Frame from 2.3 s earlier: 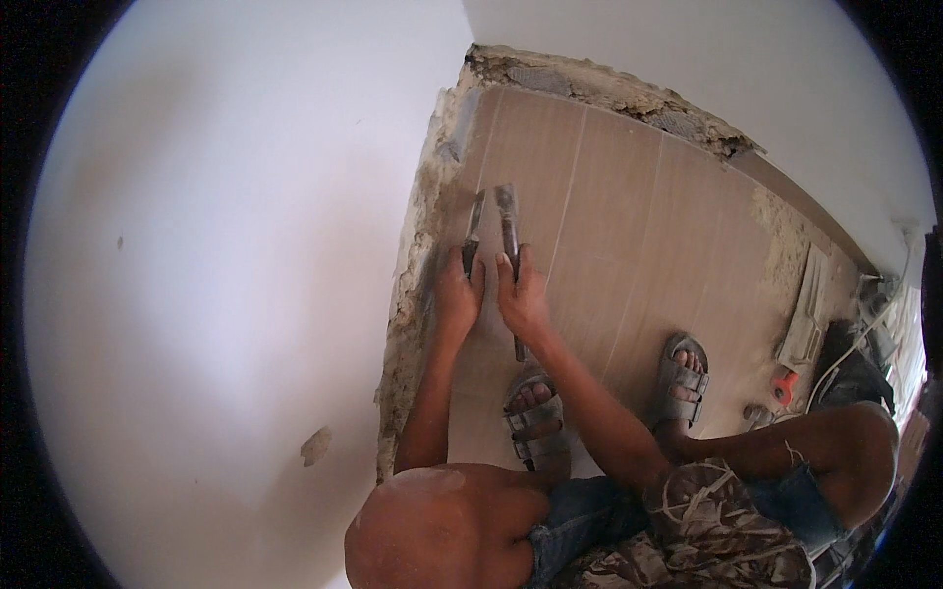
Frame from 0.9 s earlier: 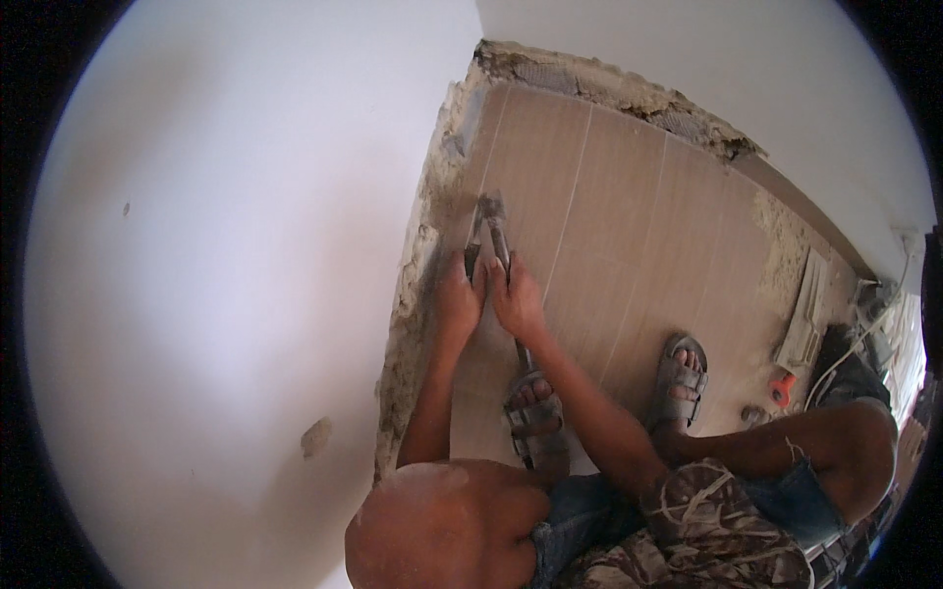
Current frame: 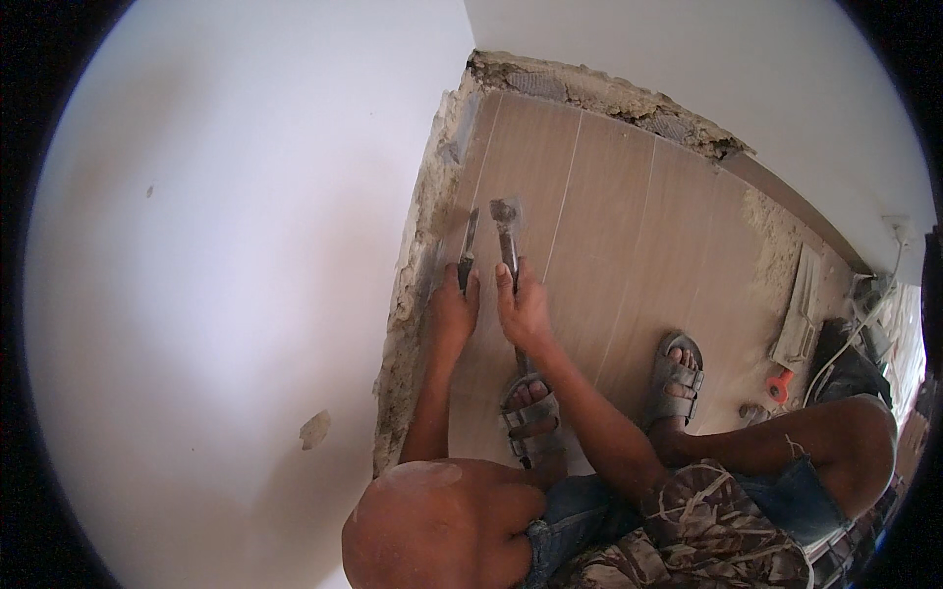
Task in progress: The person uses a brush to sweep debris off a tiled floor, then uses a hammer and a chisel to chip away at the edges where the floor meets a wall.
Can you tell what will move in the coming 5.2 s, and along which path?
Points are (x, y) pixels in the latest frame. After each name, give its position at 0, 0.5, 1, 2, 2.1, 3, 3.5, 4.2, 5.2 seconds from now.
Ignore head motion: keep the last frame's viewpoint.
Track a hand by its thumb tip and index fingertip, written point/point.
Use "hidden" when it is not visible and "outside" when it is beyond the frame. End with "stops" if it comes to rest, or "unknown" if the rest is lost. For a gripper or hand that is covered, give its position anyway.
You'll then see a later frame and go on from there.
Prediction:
small hatchet-style hammer: (510, 255) (523, 252) (530, 257) (502, 260) (507, 262) (511, 221) (551, 229) (536, 204) (496, 200)
black-handled scraper chisel: (467, 256) (480, 265) (475, 249) (471, 251) (465, 255) (458, 255) (457, 261) (493, 226) (501, 226)
left hand: (474, 272)/(461, 269) (481, 281)/(468, 275) (483, 265)/(463, 261) (474, 267)/(459, 262) (468, 266)/(456, 261) (465, 260)/(454, 262) (461, 264)/(476, 275) (503, 221)/(510, 217) (506, 219)/(509, 207)
right hand: (499, 267)/(507, 269) (511, 260)/(514, 269) (516, 263)/(512, 276) (497, 269)/(503, 271) (496, 272)/(503, 275) (511, 228)/(527, 224) (551, 234)/(552, 237) (537, 214)/(551, 208) (497, 213)/(509, 195)

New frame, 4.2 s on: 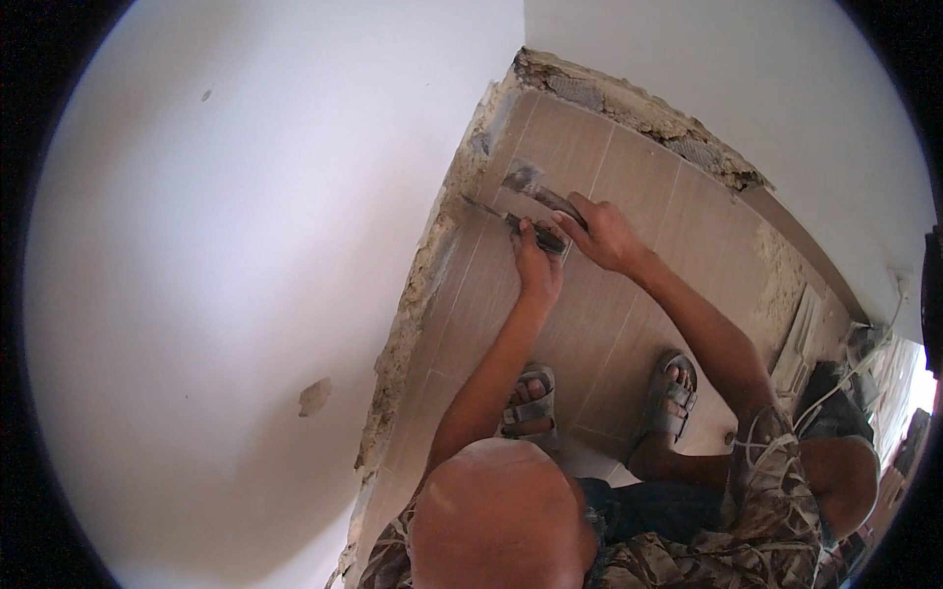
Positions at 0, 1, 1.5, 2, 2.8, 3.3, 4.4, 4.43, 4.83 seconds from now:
small hatchet-style hammer: (561, 206) (522, 196) (523, 191) (520, 190) (528, 194) (529, 194) (555, 178) (557, 178) (589, 177)
right hand: (562, 216)/(575, 212) (522, 209)/(535, 194) (520, 204)/(534, 191) (520, 203)/(535, 190) (527, 206)/(537, 191) (527, 206)/(535, 186) (550, 190)/(562, 180) (554, 188)/(566, 179) (578, 186)/(586, 178)

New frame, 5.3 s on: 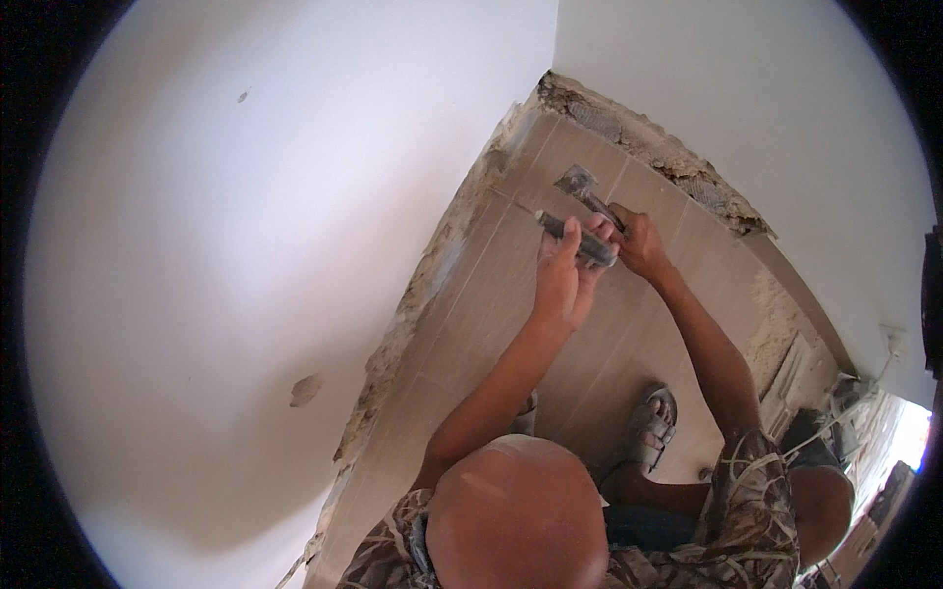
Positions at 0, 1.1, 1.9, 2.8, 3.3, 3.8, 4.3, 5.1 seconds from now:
small hatchet-style hammer: (600, 208) (528, 212) (542, 206) stops
black-handled scraper chisel: (551, 224) (534, 244) stops
left hand: (567, 219)/(575, 215) (544, 238)/(548, 234) (540, 242)/(545, 239) stops
right hand: (597, 219)/(605, 214) (523, 226)/(539, 210) (532, 220)/(542, 204) (541, 222)/(549, 206) stops

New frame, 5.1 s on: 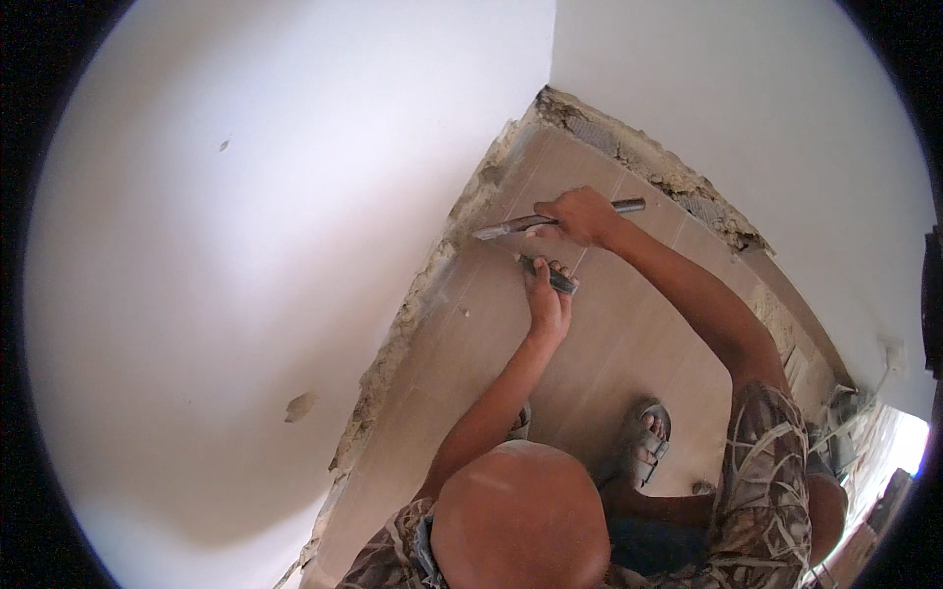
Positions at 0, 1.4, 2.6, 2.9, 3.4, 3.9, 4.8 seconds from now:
small hatchet-style hammer: (536, 221) (732, 267) (685, 340) (728, 360) (718, 336) (627, 244) (589, 150)
black-handled scraper chisel: (529, 264) (527, 242) (507, 256) (507, 173) (542, 152) stops
left hand: (537, 255)/(543, 259) (538, 262)/(524, 260) (519, 266)/(495, 253) (521, 201)/(497, 182) (547, 164)/(529, 152) stops
right hand: (533, 237)/(545, 216) (734, 275)/(741, 277) (688, 356)/(686, 353) (730, 378)/(735, 382) (728, 361)/(734, 350) (632, 265)/(638, 254) (588, 168)/(600, 154)

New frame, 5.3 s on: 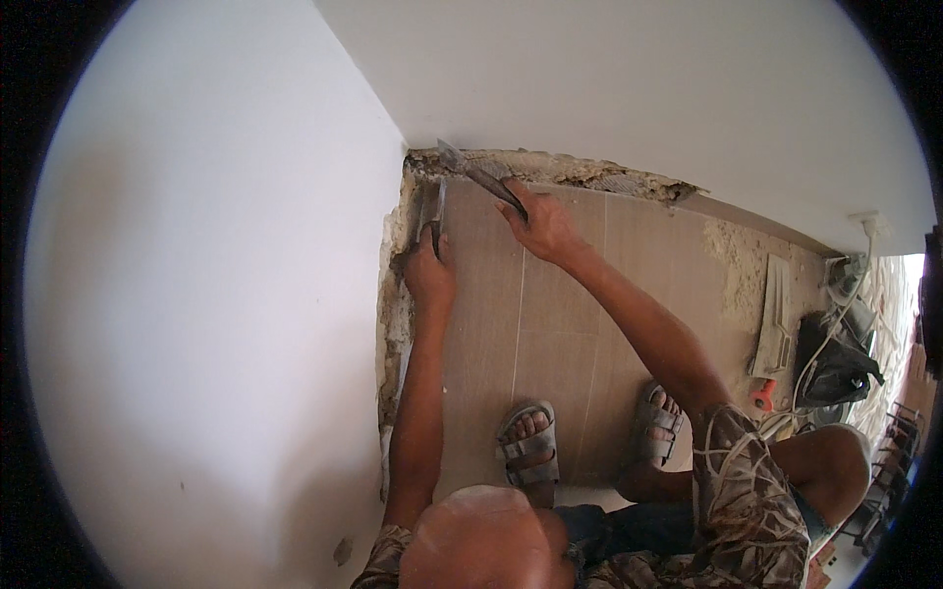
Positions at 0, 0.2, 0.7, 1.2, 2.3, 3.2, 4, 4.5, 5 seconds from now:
small hatchet-style hammer: (494, 186) (492, 207) (480, 206) (482, 212) (503, 198) (472, 207) (538, 208) (518, 214) (481, 198)
left hand: (444, 236)/(428, 231) (447, 233)/(430, 224) (445, 233)/(426, 227) (447, 242)/(429, 236) (428, 250)/(412, 239) (435, 242)/(418, 233) (434, 234)/(415, 226) (437, 232)/(416, 224) (444, 232)/(425, 224)
right hand: (502, 207)/(506, 183) (495, 218)/(496, 192) (489, 222)/(489, 196) (494, 226)/(492, 198) (506, 215)/(509, 187) (478, 220)/(480, 192) (547, 226)/(547, 201) (528, 232)/(527, 205) (491, 219)/(493, 191)

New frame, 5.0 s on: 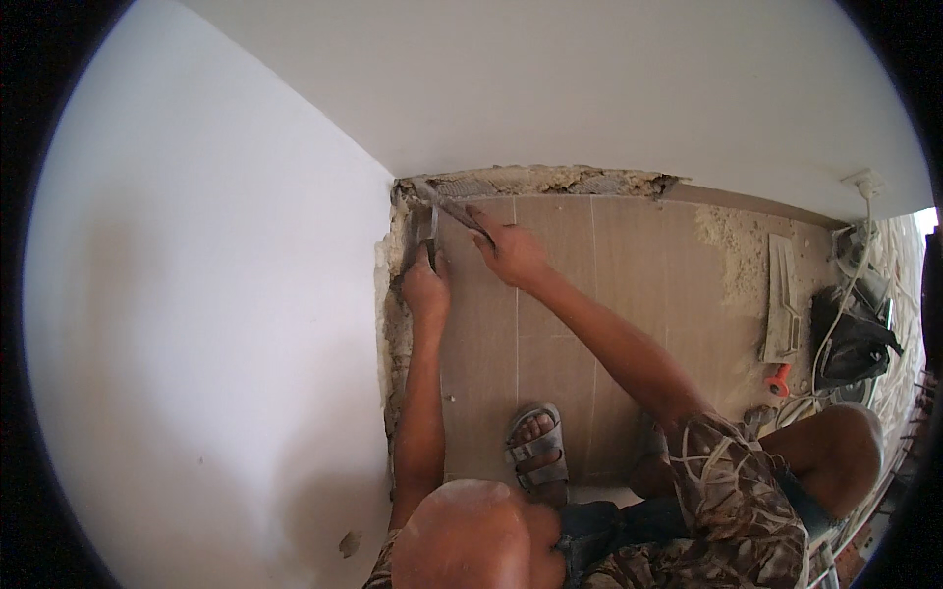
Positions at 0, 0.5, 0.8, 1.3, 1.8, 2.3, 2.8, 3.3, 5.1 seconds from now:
small hatchet-style hammer: (464, 218) (456, 214) (458, 214) (468, 217) (457, 216) (461, 235) (462, 206) (464, 237) (466, 244)
black-handled scraper chisel: (432, 241) (429, 244) (425, 247) (424, 253) (426, 254) (426, 255) (428, 263) (429, 264) (429, 277)
left hand: (437, 253)/(421, 247) (435, 259)/(416, 251) (429, 264)/(411, 255) (431, 264)/(414, 254) (433, 269)/(416, 262) (432, 266)/(415, 258) (438, 275)/(418, 267) (437, 273)/(418, 264) (435, 286)/(417, 278)
right hand: (475, 236)/(475, 210) (465, 230)/(461, 203) (461, 235)/(458, 208) (477, 232)/(475, 205) (464, 238)/(462, 202) (469, 245)/(465, 219) (467, 230)/(467, 185) (470, 252)/(465, 224) (470, 256)/(485, 249)

